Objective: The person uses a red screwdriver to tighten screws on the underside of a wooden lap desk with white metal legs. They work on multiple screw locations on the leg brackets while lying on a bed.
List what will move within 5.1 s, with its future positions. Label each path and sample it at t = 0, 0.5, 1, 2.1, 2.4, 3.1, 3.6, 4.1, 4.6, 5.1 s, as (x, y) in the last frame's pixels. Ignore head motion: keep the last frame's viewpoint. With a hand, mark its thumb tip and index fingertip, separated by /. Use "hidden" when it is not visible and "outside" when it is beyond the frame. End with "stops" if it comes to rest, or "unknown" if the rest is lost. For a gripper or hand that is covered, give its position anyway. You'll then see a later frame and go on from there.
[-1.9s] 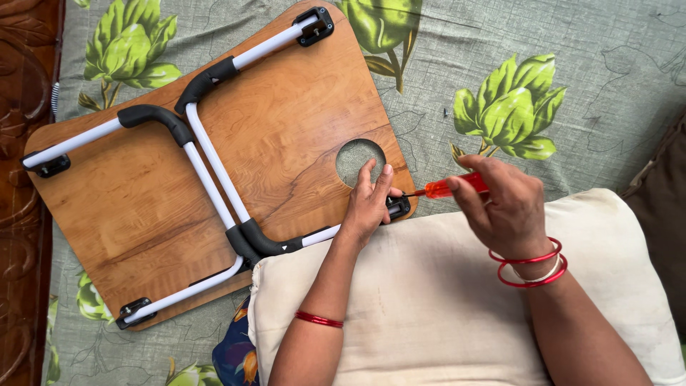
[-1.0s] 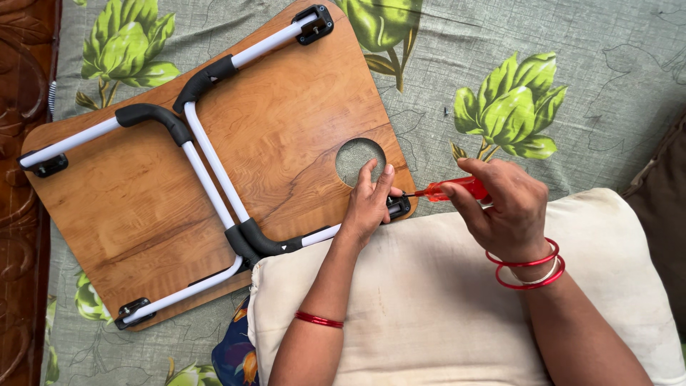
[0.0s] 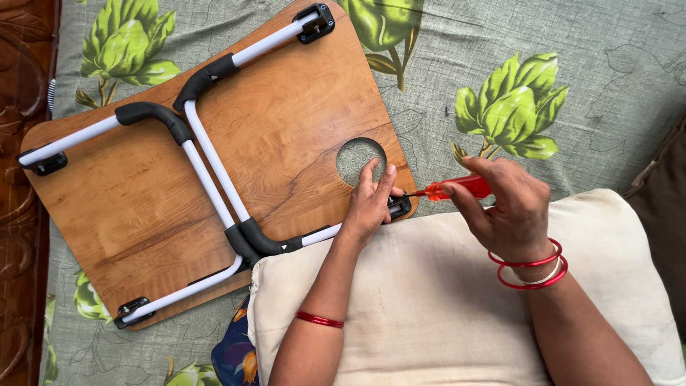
red screwdriver: (451, 190) (455, 186) (452, 189) (456, 182) (457, 182) (460, 180) (461, 181) (467, 182) (465, 172) (467, 170)
right hand: (443, 189)/(466, 164) (456, 176)/(476, 157) (459, 188)/(469, 155) (466, 172)/(476, 153) (471, 176)/(475, 152) (467, 164)/(484, 148) (476, 173)/(485, 144) (480, 153)/(495, 131) (485, 161)/(502, 125) (476, 154)/(487, 132)

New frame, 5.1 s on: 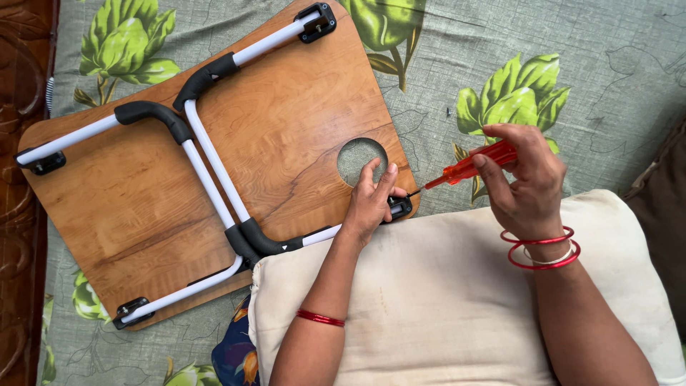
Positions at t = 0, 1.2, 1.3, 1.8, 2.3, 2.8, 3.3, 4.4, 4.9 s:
red screwdriver: (467, 168) (481, 162) (481, 162) (503, 149) (525, 134) (516, 123) (513, 156) (513, 215) (560, 260)
wooden lap desk with white folding legs: (219, 165) (219, 165) (219, 165) (219, 165) (211, 164) (232, 171) (218, 184) (214, 226) (214, 226)
left hand: (395, 163)/(378, 160) (409, 198)/(405, 202) (409, 197)/(406, 201) (413, 188)/(407, 191) (408, 193)/(391, 151) (381, 211)/(386, 160) (381, 195)/(392, 161) (413, 242)/(394, 229) (450, 180)/(420, 146)
right hand: (476, 152)/(488, 131) (498, 149)/(513, 138) (498, 150)/(513, 138) (534, 136)/(555, 122) (568, 125)/(598, 116) (585, 127)/(582, 132) (584, 142)/(578, 140) (570, 211)/(565, 192) (623, 266)/(613, 243)

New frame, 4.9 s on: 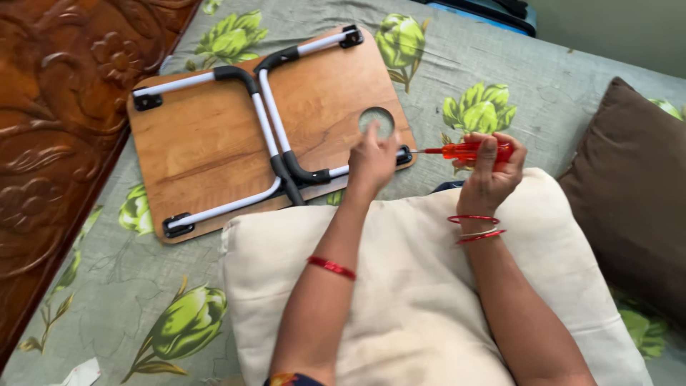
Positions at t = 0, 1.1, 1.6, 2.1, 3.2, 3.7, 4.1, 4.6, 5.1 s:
red screwdriver: (463, 151) (417, 132) (411, 135) (412, 134) (397, 147) (403, 140) (404, 143) (398, 136) (399, 135)
left hand: (399, 134)/(379, 120) (349, 140)/(338, 143) (350, 136)/(338, 143) (349, 134)/(338, 141) (371, 140)/(367, 136) (375, 127)/(385, 128) (360, 114)/(374, 119) (363, 115)/(379, 120) (365, 116)/(382, 124)
right hand: (492, 138)/(490, 136) (421, 117)/(426, 117) (413, 121)/(419, 120) (418, 119)/(423, 118) (387, 152)/(388, 136) (399, 135)/(420, 142) (401, 142)/(418, 141) (407, 138)/(401, 125) (401, 129)/(416, 131)

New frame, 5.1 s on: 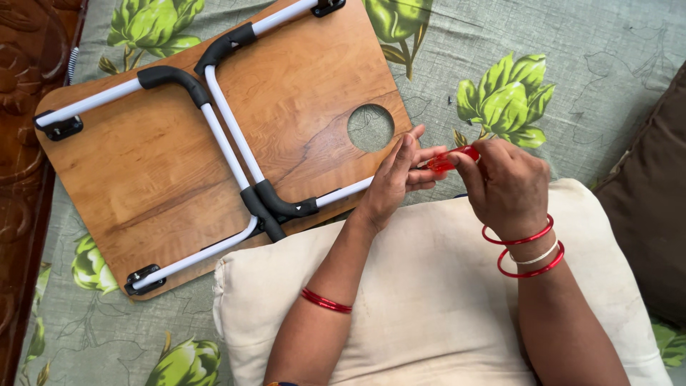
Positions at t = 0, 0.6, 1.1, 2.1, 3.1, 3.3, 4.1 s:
red screwdriver: (447, 161) (446, 166) (443, 168) (460, 179) (460, 182) (457, 179) (451, 178)
left hand: (402, 135)/(419, 129) (403, 137)/(419, 131) (402, 137)/(415, 131) (403, 157)/(412, 136) (369, 163)/(376, 160) (377, 161)/(380, 159) (383, 158)/(383, 156)
right hand: (451, 155)/(471, 158) (443, 161)/(466, 159) (450, 165)/(443, 148) (469, 184)/(466, 162) (480, 194)/(468, 172) (475, 190)/(465, 178) (455, 185)/(459, 172)

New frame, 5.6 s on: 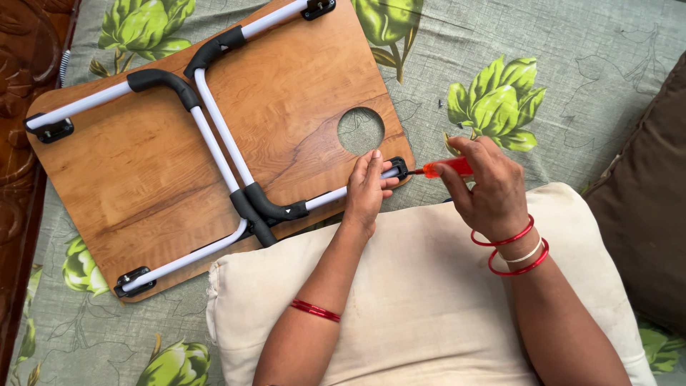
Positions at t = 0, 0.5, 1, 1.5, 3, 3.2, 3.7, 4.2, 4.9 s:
red screwdriver: (445, 168) (458, 165) (442, 171) (448, 170) (456, 169) (455, 168) (457, 171) (457, 174) (456, 169)
left hand: (376, 153)/(380, 151) (380, 153)/(384, 151) (388, 150)/(402, 151) (379, 149)/(391, 158) (421, 198)/(405, 180) stops
right hand: (436, 168)/(451, 142) (469, 145)/(487, 144) (441, 183)/(444, 160) (446, 170)/(463, 159) (456, 162)/(475, 153) (461, 167)/(472, 149) (460, 161)/(478, 154) (461, 171)/(468, 149) (462, 164)/(471, 140)

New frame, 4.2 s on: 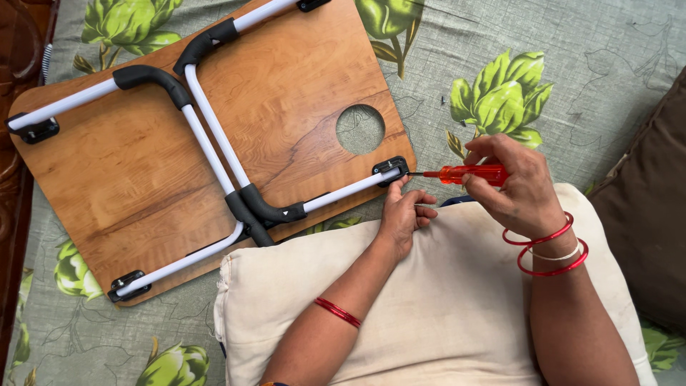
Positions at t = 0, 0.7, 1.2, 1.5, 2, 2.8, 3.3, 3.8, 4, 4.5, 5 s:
right hand: (465, 172)/(472, 148) (465, 165)/(476, 140) (465, 153)/(486, 140) (464, 163)/(475, 138) (468, 150)/(487, 141) (453, 162)/(470, 151) (455, 160)/(470, 152) (459, 160)/(485, 151) (454, 169)/(474, 151) (463, 155)/(484, 147) (476, 166)/(478, 150)

